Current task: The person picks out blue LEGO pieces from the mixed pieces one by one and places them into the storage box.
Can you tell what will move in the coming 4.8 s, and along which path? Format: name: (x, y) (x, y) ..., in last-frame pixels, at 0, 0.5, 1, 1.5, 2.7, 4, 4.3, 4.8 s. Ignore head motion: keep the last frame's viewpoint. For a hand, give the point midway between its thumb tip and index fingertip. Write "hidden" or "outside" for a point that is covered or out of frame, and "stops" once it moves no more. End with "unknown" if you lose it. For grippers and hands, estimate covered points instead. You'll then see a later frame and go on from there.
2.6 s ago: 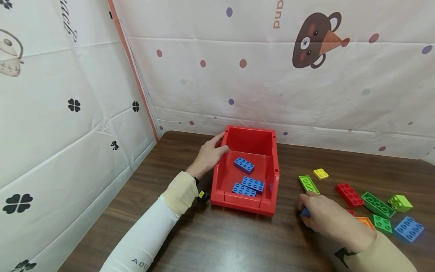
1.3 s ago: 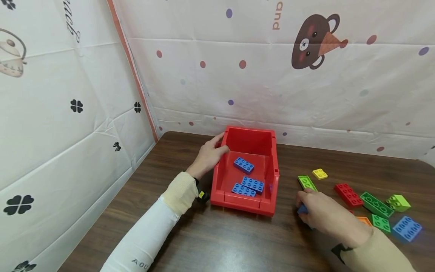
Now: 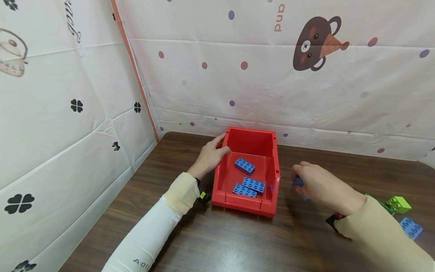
small blue LEGO brick: (300, 185) (299, 174) (296, 164) (291, 158) (273, 149) (256, 147) (253, 148) (252, 148)
right hand: (298, 190) (298, 181) (294, 171) (289, 165) (270, 156) (252, 152) (250, 152) (249, 152)

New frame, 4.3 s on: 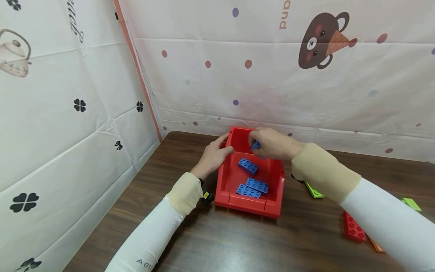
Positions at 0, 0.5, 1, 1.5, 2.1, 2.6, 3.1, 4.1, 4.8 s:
small blue LEGO brick: (257, 147) (256, 147) (254, 147) (256, 149) (256, 152) (257, 156) (258, 158) (260, 162) (261, 165)
right hand: (254, 152) (253, 152) (251, 152) (253, 153) (254, 157) (255, 161) stops

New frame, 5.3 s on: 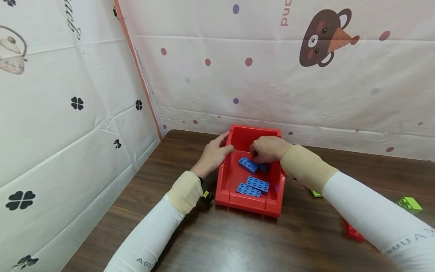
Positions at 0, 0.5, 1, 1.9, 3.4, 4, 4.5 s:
right hand: (255, 162) (255, 160) (256, 158) (261, 160) (282, 158) (299, 164) (318, 169)

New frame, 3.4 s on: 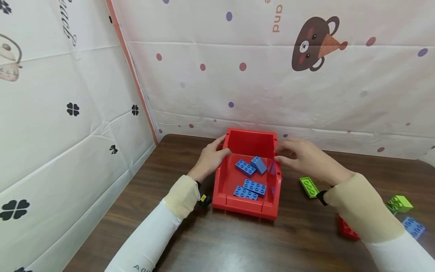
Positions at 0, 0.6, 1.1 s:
right hand: (277, 159) (294, 165) (312, 170)

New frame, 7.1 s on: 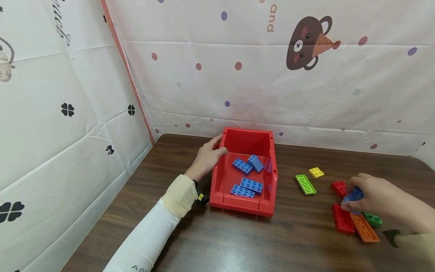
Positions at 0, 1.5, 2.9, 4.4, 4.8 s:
wide blue LEGO block: hidden (307, 181) (280, 170) (254, 172) (249, 176)

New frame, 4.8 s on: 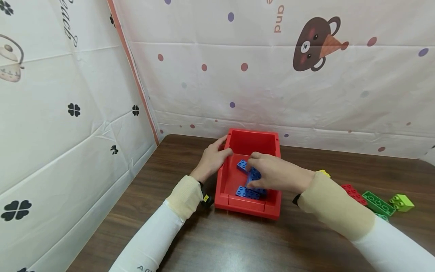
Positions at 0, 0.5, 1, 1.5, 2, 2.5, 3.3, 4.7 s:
wide blue LEGO block: (255, 178) (250, 176) (245, 176) (241, 177) (239, 177) (234, 182) stops
right hand: (249, 182) (245, 182) (240, 180) (236, 182) (234, 182) (229, 185) (232, 188) (233, 188)

